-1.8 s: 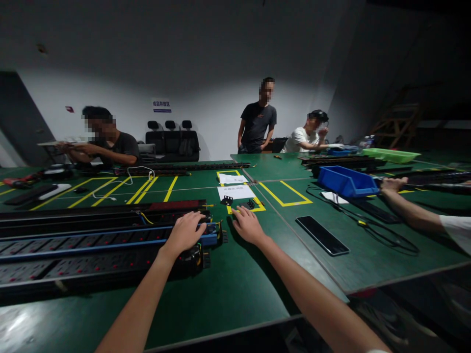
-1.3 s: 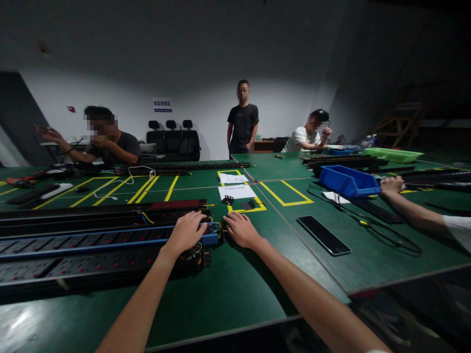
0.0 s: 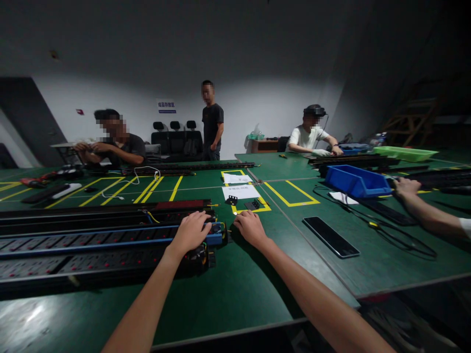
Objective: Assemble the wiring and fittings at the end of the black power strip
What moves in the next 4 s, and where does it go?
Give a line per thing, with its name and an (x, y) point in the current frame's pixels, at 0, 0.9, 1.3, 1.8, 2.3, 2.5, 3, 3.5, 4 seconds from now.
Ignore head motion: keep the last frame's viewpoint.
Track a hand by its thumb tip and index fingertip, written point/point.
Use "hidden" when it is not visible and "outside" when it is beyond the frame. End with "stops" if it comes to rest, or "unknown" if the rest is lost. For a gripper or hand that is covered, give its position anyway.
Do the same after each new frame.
blue power strip: (114, 242) (114, 242) (114, 242) (114, 242) (114, 242) (114, 242) (85, 243) (87, 243) (79, 244)
right hand: (235, 221)/(236, 224) (225, 210)/(219, 216) (223, 217)/(223, 220) (222, 223)/(226, 230) (222, 223)/(224, 231) (223, 223)/(224, 232) (222, 223)/(225, 234) (221, 224)/(225, 235) (214, 225)/(215, 234)

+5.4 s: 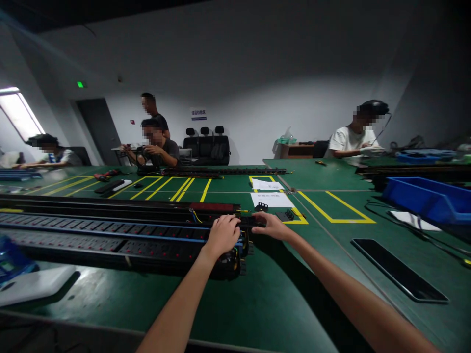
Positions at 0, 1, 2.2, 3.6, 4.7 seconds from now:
black power strip: (146, 215) (159, 214) stops
right hand: (253, 230)/(251, 216) (262, 226)/(258, 223) (265, 229)/(258, 223) (266, 229)/(259, 221) (266, 228)/(261, 227)

